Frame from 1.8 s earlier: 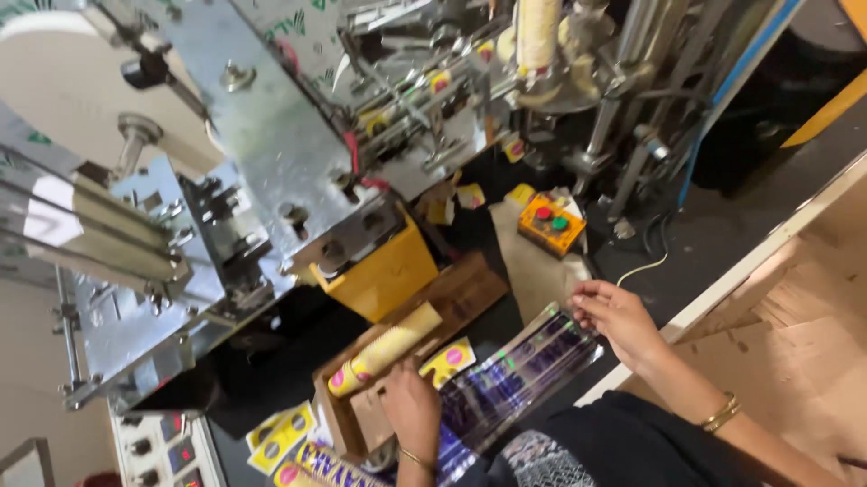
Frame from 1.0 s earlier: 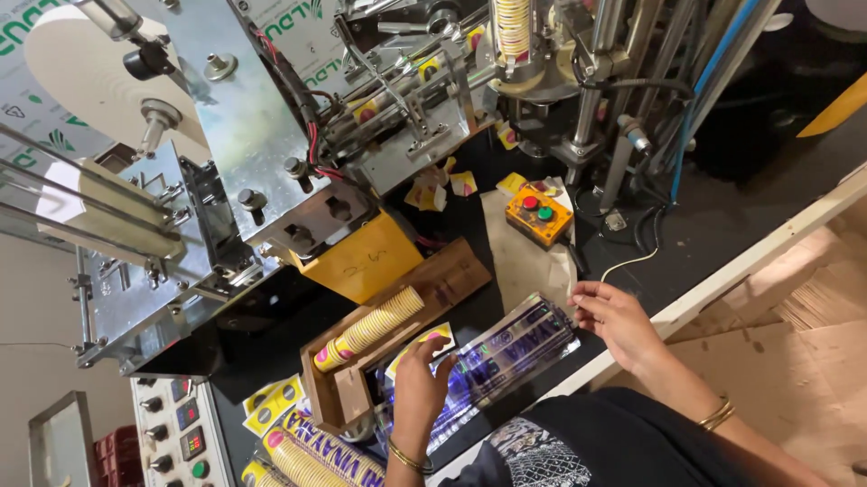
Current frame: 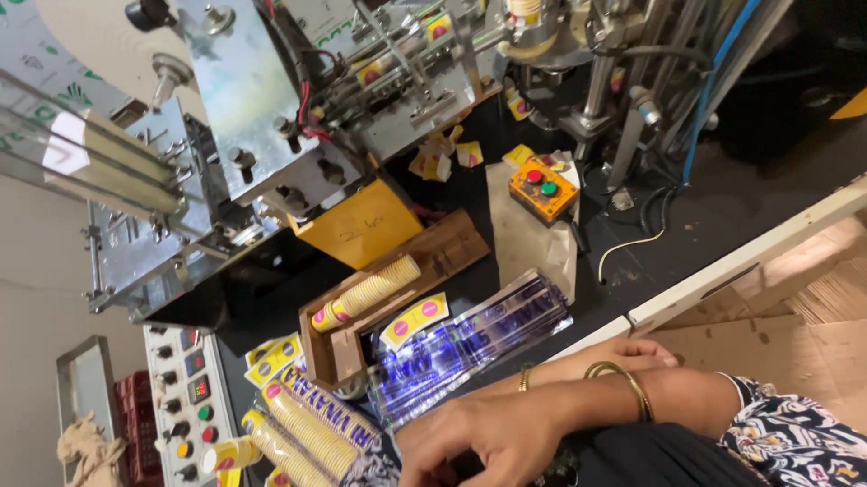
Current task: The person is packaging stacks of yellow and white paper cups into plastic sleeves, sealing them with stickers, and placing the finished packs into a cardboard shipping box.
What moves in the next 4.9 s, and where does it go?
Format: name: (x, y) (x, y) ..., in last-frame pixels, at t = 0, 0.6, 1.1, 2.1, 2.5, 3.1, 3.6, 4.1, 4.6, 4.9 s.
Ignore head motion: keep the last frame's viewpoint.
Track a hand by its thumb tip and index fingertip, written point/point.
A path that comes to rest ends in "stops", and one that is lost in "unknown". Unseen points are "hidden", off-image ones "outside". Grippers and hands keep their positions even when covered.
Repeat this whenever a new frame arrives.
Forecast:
bunch of sleeved yellow cup packs: (309, 430) (309, 430) (309, 430) (309, 430) (322, 457) (313, 461) (285, 485) (298, 467) (416, 413) (517, 379)
left hand: (561, 369)/(554, 371) (599, 395)/(600, 396) (603, 364)/(611, 363) (388, 312)/(392, 286) (343, 467)/(298, 464) (347, 451)/(301, 459) outside/(333, 458) outside/(393, 443) outside/(484, 403) (571, 468)/(531, 378)
right hand: outside outside outside (501, 330)/(494, 330) (420, 423)/(412, 405) (370, 450)/(375, 428) outside/(350, 435) (384, 437)/(382, 395) (486, 421)/(469, 349) (564, 408)/(527, 344)

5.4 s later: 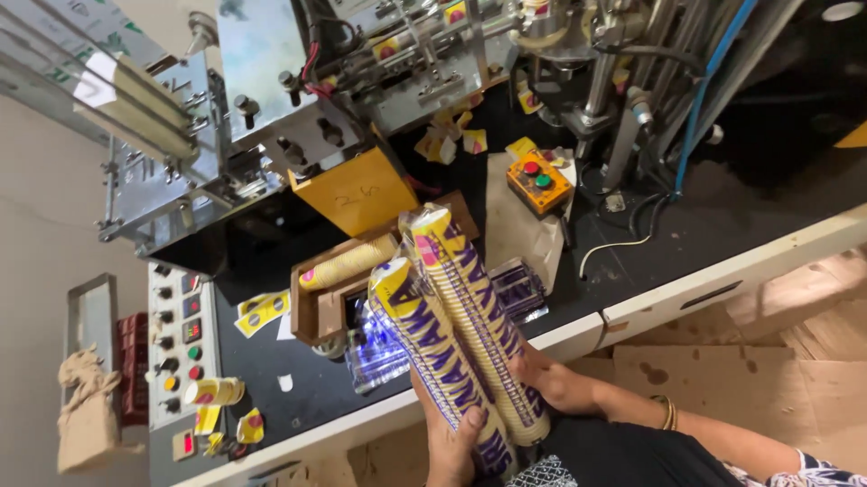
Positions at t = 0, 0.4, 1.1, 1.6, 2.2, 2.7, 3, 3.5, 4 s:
bunch of sleeved yellow cup packs: (457, 345) (462, 347) (481, 343) (440, 405) outside outside outside outside outside
left hand: (474, 410)/(426, 351) (455, 423)/(432, 370) (491, 418)/(449, 355) (432, 486)/(405, 420) outside outside outside outside outside
right hand: (514, 363)/(492, 327) (520, 363)/(497, 326) (533, 354)/(497, 351) (487, 431)/(459, 432) outside outside outside outside (363, 477)/(370, 464)

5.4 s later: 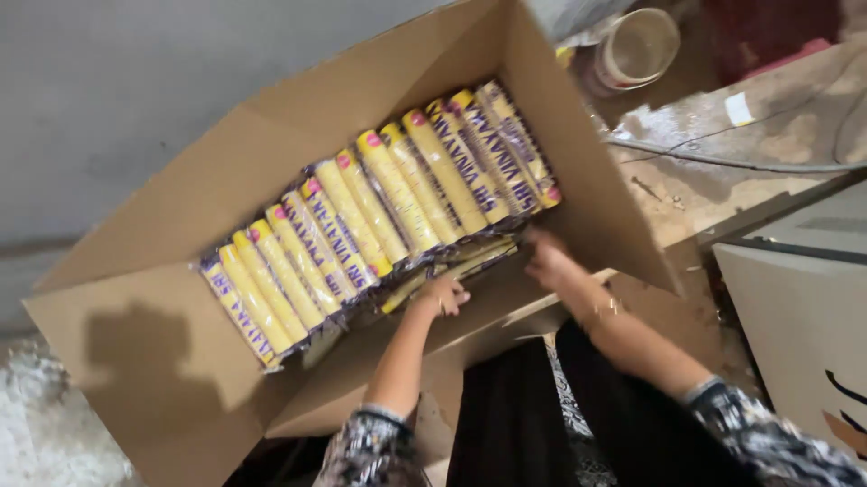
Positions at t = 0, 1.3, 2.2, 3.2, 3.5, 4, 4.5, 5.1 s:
left hand: (467, 295)/(459, 294) (813, 419)/outside unknown
right hand: (535, 228)/(536, 233) outside outside outside outside outside outside outside

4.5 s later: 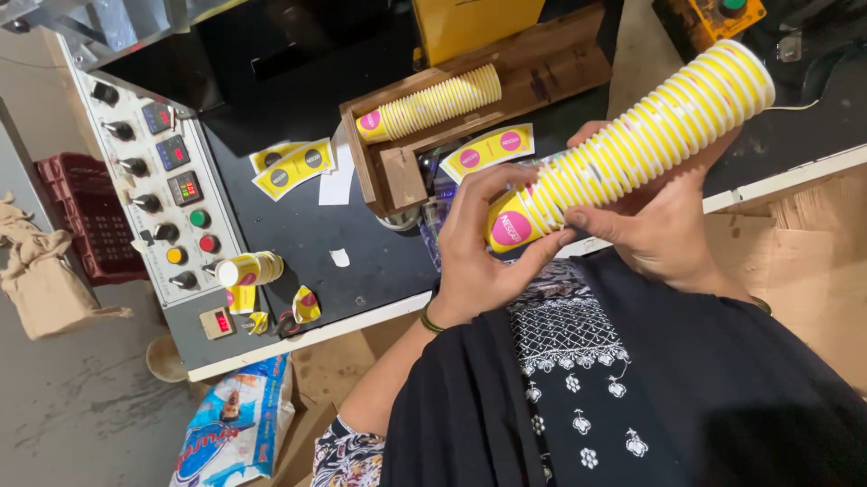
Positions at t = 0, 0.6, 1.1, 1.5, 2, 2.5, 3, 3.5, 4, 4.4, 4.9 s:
stack of yellow paper cups: (626, 149) (655, 162) (719, 131) (652, 148) (547, 128) (547, 128) (547, 128) (535, 137) (538, 137) (523, 147) (530, 133)
single yellow paper cup: hidden hidden (477, 197) (488, 192) (476, 195) (588, 133) (584, 233) (603, 168) (604, 166) (597, 144) (463, 220)
single yellow paper cup: hidden hidden hidden hidden hidden (484, 200) (540, 180) (589, 124) hidden hidden hidden
left hand: (566, 234)/(521, 176) (555, 244)/(514, 194) (499, 209)/(480, 168) (501, 206)/(482, 161) (490, 198)/(472, 172) (469, 195)/(484, 171) (548, 184)/(543, 167) (470, 173)/(470, 138) (478, 169)/(480, 132) (476, 181)/(466, 144) (462, 235)/(462, 187)
right hand: (571, 215)/(627, 115) (581, 217)/(663, 118) (652, 164)/(796, 88) (596, 179)/(709, 122) (552, 169)/(649, 114) (603, 146)/(598, 145) (566, 203)/(567, 188) (594, 129)/(601, 130) (579, 134)/(588, 147) (597, 131)/(599, 102) (557, 156)/(551, 126)

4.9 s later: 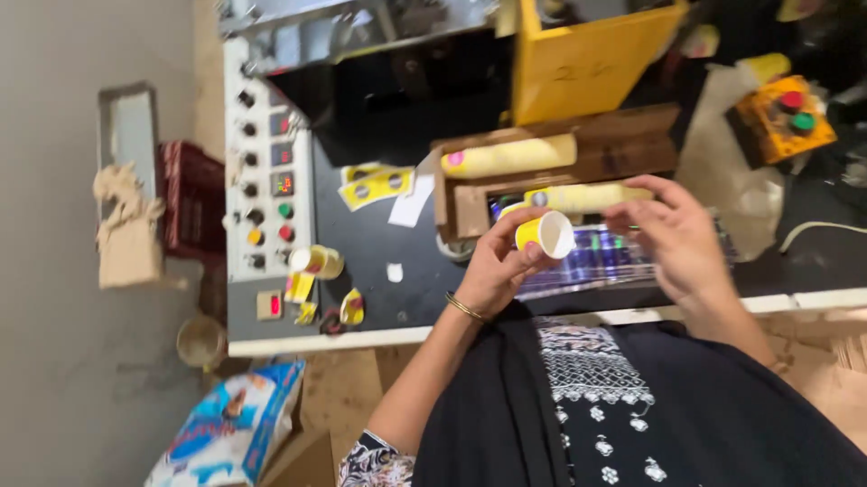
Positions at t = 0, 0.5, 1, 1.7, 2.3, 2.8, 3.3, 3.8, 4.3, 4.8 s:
stack of yellow paper cups: (583, 198) (583, 198) (583, 198) (583, 198) (583, 198) (611, 203) (594, 201) (602, 190) (631, 165) (631, 165)
single yellow paper cup: (545, 235) (312, 213) (291, 244) (334, 259) (329, 264) stops
short stack of yellow paper cups: hidden hidden hidden hidden hidden hidden (640, 192) (586, 166) (595, 165) (608, 158)
left hand: (539, 249)/(545, 213) (295, 228)/(309, 201) (293, 240)/(262, 228) (345, 258)/(324, 234) (575, 188)/(594, 171) (564, 222)/(564, 194) (570, 222)/(568, 188) (565, 224)/(564, 188) (549, 205)/(545, 184) (611, 177)/(613, 140)
right hand: (632, 208)/(630, 184) (630, 214)/(621, 206) (650, 212)/(644, 209) (678, 248)/(665, 238) (681, 276)/(677, 257) (642, 223)/(655, 187) (642, 213)/(650, 177) (586, 186)/(591, 147) (627, 169)/(631, 161) (608, 171)/(614, 164)

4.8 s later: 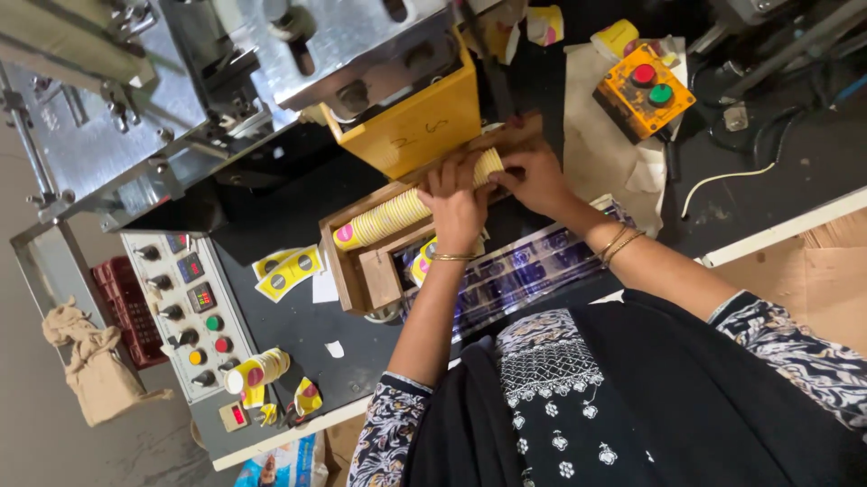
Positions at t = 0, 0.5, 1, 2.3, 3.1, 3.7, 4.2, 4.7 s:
stack of yellow paper cups: (431, 252) (431, 252) (477, 246) (470, 274) stops
short stack of yellow paper cups: (485, 166) (549, 170) (493, 222) hidden hidden hidden hidden hidden
clear plastic sleeve with purple print: hidden hidden hidden (528, 271) (483, 289) (485, 325) (448, 333) (419, 409)
left hand: (492, 188)/(477, 154) (450, 214)/(437, 197) (452, 267)/(441, 233) (493, 303)/(488, 303) (443, 308)/(447, 304) (438, 289)/(425, 301) (365, 370)/(338, 387) (344, 442)/(316, 471)
right hand: (492, 176)/(498, 165) (558, 180)/(561, 172) (499, 226)/(501, 215) (565, 271)/(562, 260) (523, 258)/(508, 234) (475, 296)/(476, 231) (541, 227)/(549, 179) (492, 296)/(503, 234)

